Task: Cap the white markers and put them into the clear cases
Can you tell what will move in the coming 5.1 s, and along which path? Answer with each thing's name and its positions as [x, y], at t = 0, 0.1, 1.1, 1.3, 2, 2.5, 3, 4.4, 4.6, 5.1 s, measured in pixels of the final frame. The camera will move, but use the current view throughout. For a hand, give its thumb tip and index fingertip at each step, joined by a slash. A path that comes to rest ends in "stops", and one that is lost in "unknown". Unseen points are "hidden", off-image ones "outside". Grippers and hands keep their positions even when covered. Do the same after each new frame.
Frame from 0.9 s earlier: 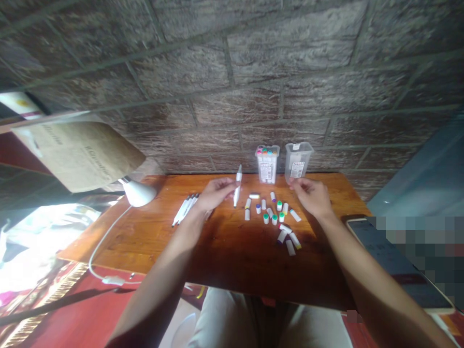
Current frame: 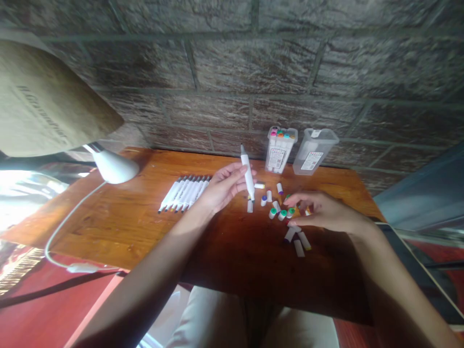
white marker with green tip: [247, 174] [248, 175] [250, 181] [252, 186] [261, 203] [262, 207] [263, 205] [261, 190] [259, 180] [257, 174]
green-ended marker cap: [282, 215] [282, 215] [290, 209] [288, 209] [295, 180] [288, 185] [282, 192] [282, 197] [278, 194] [279, 190]
left hand: [248, 169]/[249, 170] [249, 171]/[250, 169] [253, 184]/[249, 174] [256, 191]/[252, 180] [266, 200]/[273, 196] [270, 212]/[275, 202] [272, 214]/[274, 205] [264, 196]/[270, 188] [265, 190]/[273, 182] [266, 192]/[275, 182]
right hand: [291, 223]/[283, 209] [286, 223]/[280, 212] [289, 216]/[282, 213] [287, 215]/[283, 214] [297, 185]/[292, 172] [292, 186]/[286, 179] [288, 190]/[282, 189] [278, 202]/[273, 198] [276, 199]/[269, 198] [276, 197]/[269, 191]

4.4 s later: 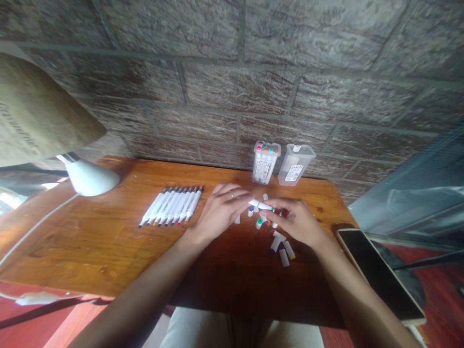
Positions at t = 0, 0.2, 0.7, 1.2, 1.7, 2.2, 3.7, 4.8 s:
white marker with green tip: [248, 202] [246, 192] [244, 187] [243, 184] [247, 189] [242, 190] [241, 189] [249, 201]
green-ended marker cap: [260, 223] [260, 223] [260, 223] [260, 223] [260, 223] [260, 223] [261, 218] [278, 189]
left hand: [251, 207]/[256, 199] [251, 202]/[259, 194] [252, 204]/[260, 194] [252, 189]/[232, 183] [247, 184]/[249, 183] [245, 191]/[249, 189] [246, 195]/[251, 194] [254, 205]/[254, 210]
right hand: [264, 213]/[259, 209] [261, 210]/[256, 209] [261, 208]/[256, 202] [256, 210]/[254, 202] [266, 205]/[262, 192] [263, 209]/[259, 204] [263, 215]/[260, 211] [285, 191]/[283, 183]

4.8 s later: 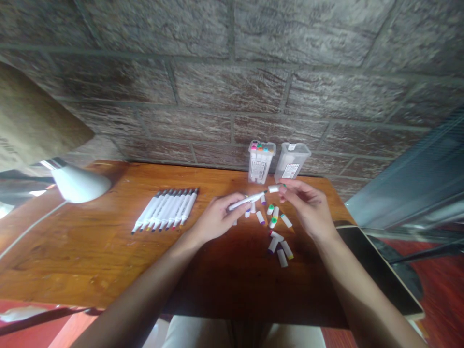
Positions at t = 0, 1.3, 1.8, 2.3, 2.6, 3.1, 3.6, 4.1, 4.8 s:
white marker with green tip: [245, 202] [248, 205] [250, 206] [252, 210] [255, 213] [254, 210] [252, 193] [246, 190] [250, 184]
green-ended marker cap: hidden hidden hidden hidden hidden hidden [231, 195] [224, 184] [250, 155]
green-ended marker cap: [274, 189] [268, 200] [271, 204] [271, 208] [270, 210] [270, 208] [274, 190] [267, 195] [251, 210]
left hand: [249, 206]/[250, 211] [248, 212]/[251, 204] [249, 215]/[252, 205] [252, 218]/[252, 212] [254, 220]/[252, 218] [252, 217]/[252, 211] [240, 200]/[239, 194] [226, 187]/[230, 181] [220, 182]/[231, 181]
right hand: [281, 191]/[279, 183] [272, 208]/[268, 196] [274, 194]/[268, 203] [271, 199]/[283, 218] [270, 199]/[280, 219] [270, 199]/[279, 219] [281, 186]/[280, 198] [275, 200]/[272, 195] [249, 191]/[249, 189]

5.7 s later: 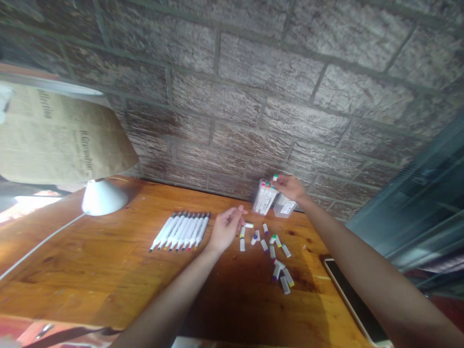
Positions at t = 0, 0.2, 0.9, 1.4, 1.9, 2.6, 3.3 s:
green-ended marker cap: [275, 180] [275, 181] [272, 189] hidden hidden hidden hidden
left hand: [243, 208]/[248, 215] [244, 208]/[248, 216] [243, 208]/[247, 215] [245, 215]/[242, 216] [247, 222]/[243, 220] stops
right hand: [272, 181]/[274, 185] [273, 183]/[273, 182] [289, 189]/[284, 191] [287, 220]/[283, 224] [291, 213]/[302, 204] [263, 198]/[284, 186] [262, 197]/[279, 186]

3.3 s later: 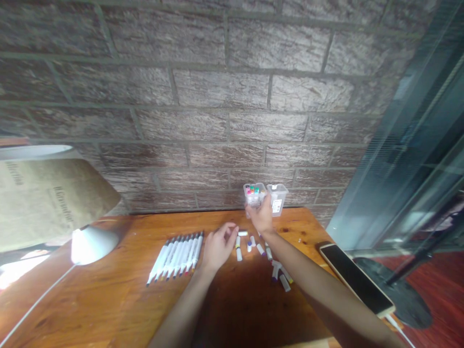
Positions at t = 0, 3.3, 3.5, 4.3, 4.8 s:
clear case holding capped markers: [254, 197] [299, 200] stops
white marker with yellow tip: [197, 251] [197, 251] [200, 252] [239, 226] [241, 227]
right hand: [248, 204]/[262, 189] [283, 215]/[283, 226] [284, 214]/[283, 225] [274, 220]/[274, 228] [277, 258]/[276, 258]

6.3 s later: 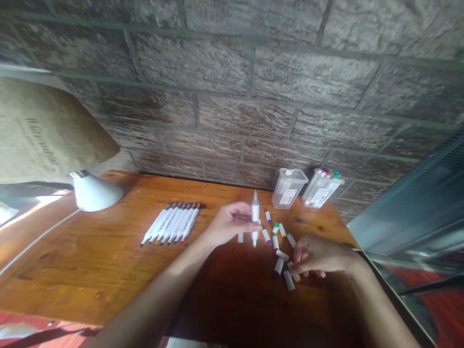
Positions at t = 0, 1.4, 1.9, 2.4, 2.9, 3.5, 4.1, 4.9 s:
white marker with yellow tip: [255, 218] [309, 204] [314, 203] [319, 227] [310, 228] [322, 227] [310, 230] [305, 213]
yellow-ended marker cap: hidden [241, 219] [245, 212] [264, 220] [264, 219] [263, 218] [265, 219] [262, 214]
left hand: [262, 230]/[256, 219] [243, 217]/[239, 222] [248, 216]/[245, 215] [264, 228]/[264, 220] [264, 226]/[265, 219] [263, 225]/[263, 216] [264, 228]/[265, 220] [263, 217]/[264, 213]
right hand: [291, 274]/[301, 279] [290, 214]/[294, 215] [295, 211]/[298, 206] [289, 225]/[288, 220] [287, 223]/[284, 216] [292, 223]/[292, 215] [283, 228]/[281, 219] [303, 218]/[300, 195]

